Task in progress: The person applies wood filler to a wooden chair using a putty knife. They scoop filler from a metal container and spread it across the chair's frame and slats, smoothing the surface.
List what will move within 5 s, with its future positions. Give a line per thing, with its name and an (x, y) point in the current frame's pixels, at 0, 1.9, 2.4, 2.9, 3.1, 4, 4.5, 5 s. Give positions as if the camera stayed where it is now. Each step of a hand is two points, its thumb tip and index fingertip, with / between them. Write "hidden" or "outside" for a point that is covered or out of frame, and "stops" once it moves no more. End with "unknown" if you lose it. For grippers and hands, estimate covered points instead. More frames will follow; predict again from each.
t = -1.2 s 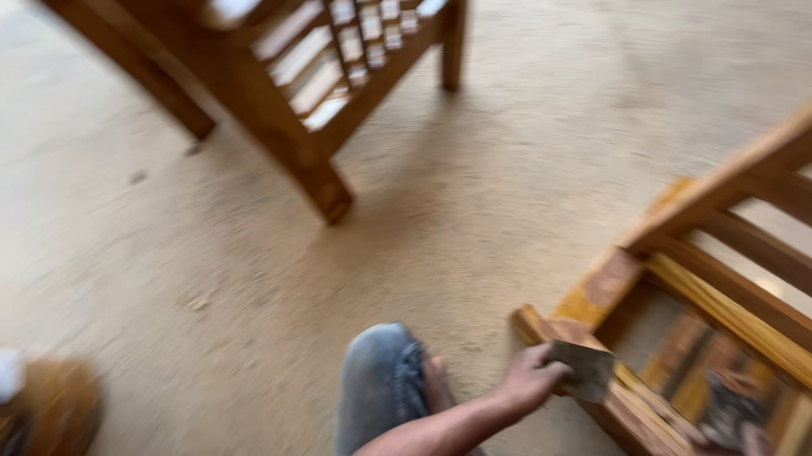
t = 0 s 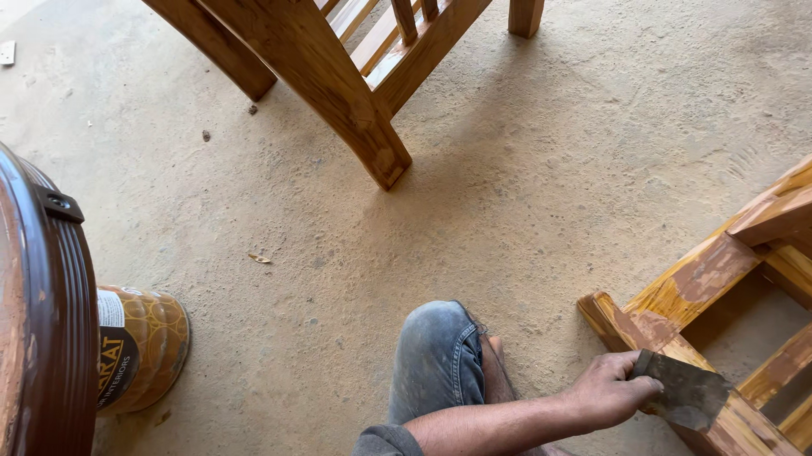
flat dark metal scraper plate: (680, 390) (667, 377) (591, 309) (603, 328) (602, 328) (612, 325) (617, 334) (615, 332)
left hand: (657, 385)/(658, 384) (642, 369)/(650, 367) (569, 317)/(570, 305) (582, 330)/(590, 321) (581, 332)/(589, 320) (589, 328)/(602, 322) (594, 336)/(604, 329) (595, 336)/(603, 329)

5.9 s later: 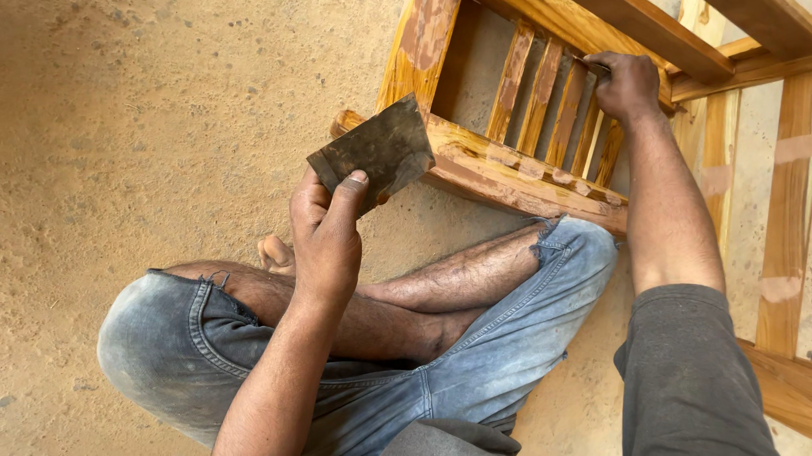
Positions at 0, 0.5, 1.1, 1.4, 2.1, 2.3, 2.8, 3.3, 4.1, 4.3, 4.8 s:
flat dark metal scraper plate: (373, 155) (382, 155) (383, 150) (387, 149) (392, 142) (388, 141) (378, 140) (379, 135) (379, 126) stops
putty knife with brown filler: (593, 66) (588, 100) (596, 141) (622, 69) (606, 37) (593, 41) (579, 85) (565, 132) hidden hidden (443, 166)
left hand: (356, 175)/(364, 153) (364, 175)/(371, 150) (365, 168)/(377, 145) (369, 171)/(383, 150) (374, 169)/(385, 157) (369, 165)/(385, 152) (364, 165)/(375, 150) (364, 157)/(378, 142) (364, 130)/(366, 126) stops
right hand: (609, 85)/(582, 57) (607, 120)/(576, 99) (600, 150)/(585, 136) (620, 79)/(628, 59) (611, 50)/(625, 28) (597, 48)/(609, 31) (612, 67)/(623, 55) (577, 124)/(581, 110) unknown

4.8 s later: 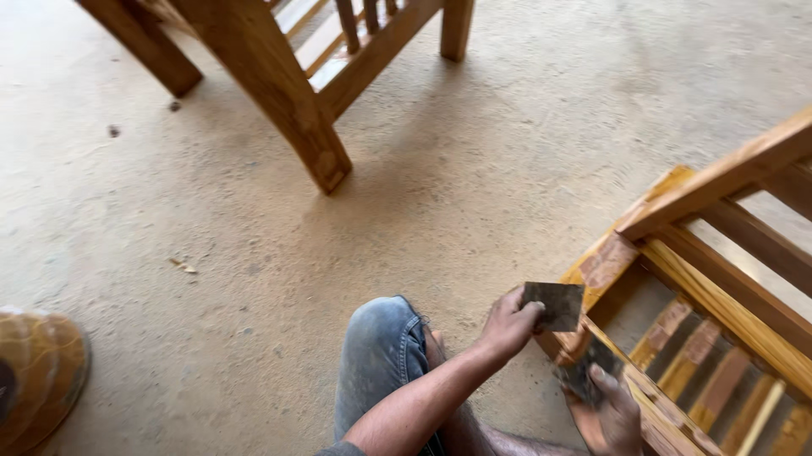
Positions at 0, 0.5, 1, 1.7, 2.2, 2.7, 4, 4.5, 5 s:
flat dark metal scraper plate: (553, 307) (545, 308) (546, 308) (547, 309) (556, 321) (569, 333) (504, 303) (523, 318) (527, 324)
putty knife with brown filler: (587, 366) (577, 379) (562, 370) (560, 367) (581, 386) (556, 407) outside (772, 422) outside
left hand: (538, 306)/(545, 306) (531, 308)/(540, 304) (532, 308)/(539, 305) (533, 308)/(538, 307) (544, 318)/(549, 312) (551, 332)/(566, 327) (483, 307)/(491, 287) (507, 321)/(515, 313) (512, 329)/(520, 320)
right hand: (594, 369)/(590, 339) (589, 373)/(595, 351) (593, 367)/(598, 348) (575, 358)/(577, 346) (588, 387)/(589, 374) (572, 400)/(562, 386) outside (775, 451)/(761, 403) outside

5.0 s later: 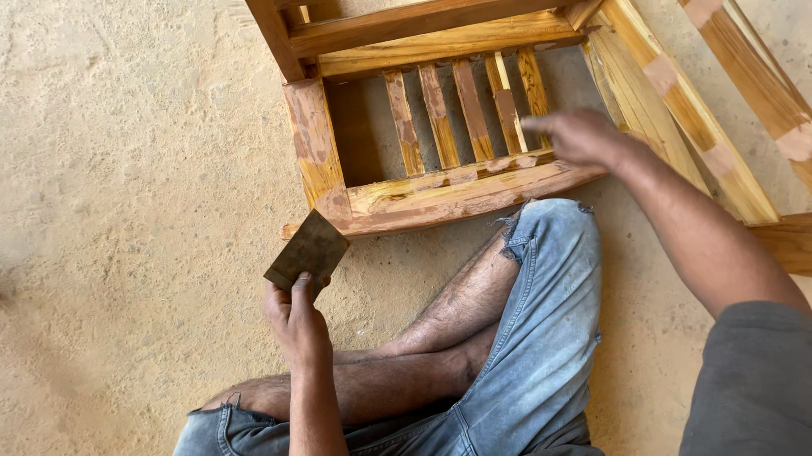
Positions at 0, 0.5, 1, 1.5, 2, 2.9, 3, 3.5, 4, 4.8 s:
flat dark metal scraper plate: (307, 255) (315, 252) (318, 251) (324, 248) (319, 250) (311, 251) (308, 252) (312, 252) (321, 249) (318, 253)
putty knife with brown filler: (533, 125) (510, 94) (554, 115) (521, 50) (524, 76) (564, 66) (548, 84) (557, 119) (581, 61) (553, 118)
left hand: (301, 275)/(299, 258) (309, 277)/(309, 261) (316, 274)/(315, 256) (321, 272)/(320, 250) (319, 273)/(315, 247) (308, 273)/(306, 259) (305, 274)/(303, 259) (308, 275)/(307, 260) (316, 269)/(314, 253) (313, 276)/(312, 260)
right hand: (559, 136)/(524, 124) (544, 102)/(507, 97) (575, 113)/(543, 115) (525, 50)/(524, 19) (526, 77)/(510, 53) (581, 71)/(562, 60) (567, 89)/(554, 89) (585, 132)/(561, 114) (582, 69)/(573, 58) (591, 120)/(557, 118)

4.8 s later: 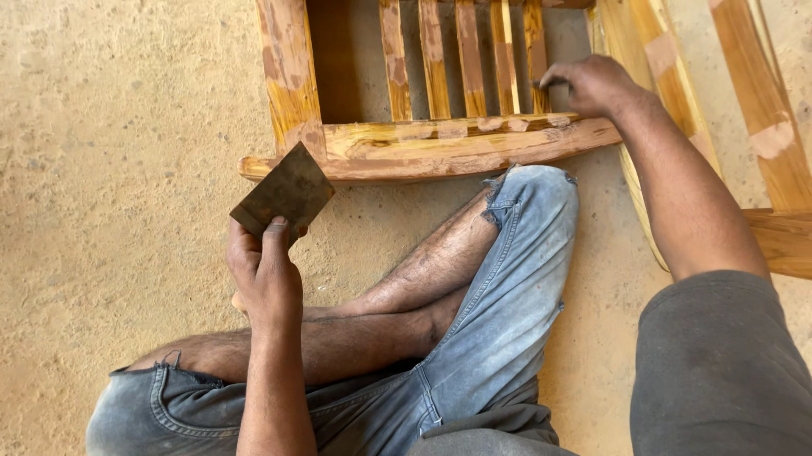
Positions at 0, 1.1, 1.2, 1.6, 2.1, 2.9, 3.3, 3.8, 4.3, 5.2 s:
putty knife with brown filler: (542, 86) (572, 68) (582, 54) (565, 25) (575, 82) (534, 18) (554, 4) (537, 1) (535, 7) (544, 71)
left hand: (275, 220)/(274, 202) (280, 217)/(283, 203) (280, 217)/(282, 201) (275, 211)/(277, 194) (275, 212)/(275, 196) (277, 213)/(280, 199) (283, 213)/(286, 198) (283, 216)/(287, 201) (287, 216)/(291, 202) (283, 216)/(284, 199)
right hand: (579, 94)/(546, 87) (586, 65)/(559, 62) (593, 62)/(572, 48) (562, 34)/outside (577, 83)/(566, 62) (546, 30)/(521, 11) (576, 25)/(552, 10) (568, 16)/outside (569, 18)/(531, 7) (580, 79)/(543, 75)

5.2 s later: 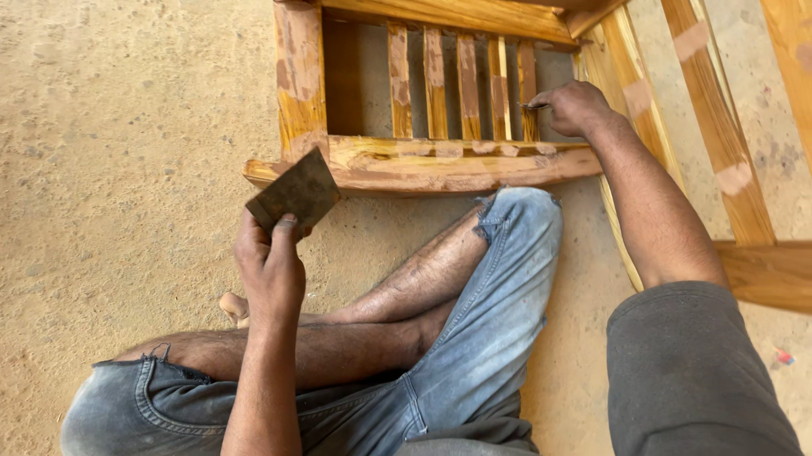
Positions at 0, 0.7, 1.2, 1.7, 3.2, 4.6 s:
putty knife with brown filler: (533, 106) (562, 128) (541, 140) (545, 113) (516, 127) (486, 112)
right hand: (565, 116)/(531, 110) (579, 136)/(567, 122) (556, 144)/(528, 140) (552, 107)/(529, 110) (532, 124)/(502, 123) (504, 114)/(478, 113)

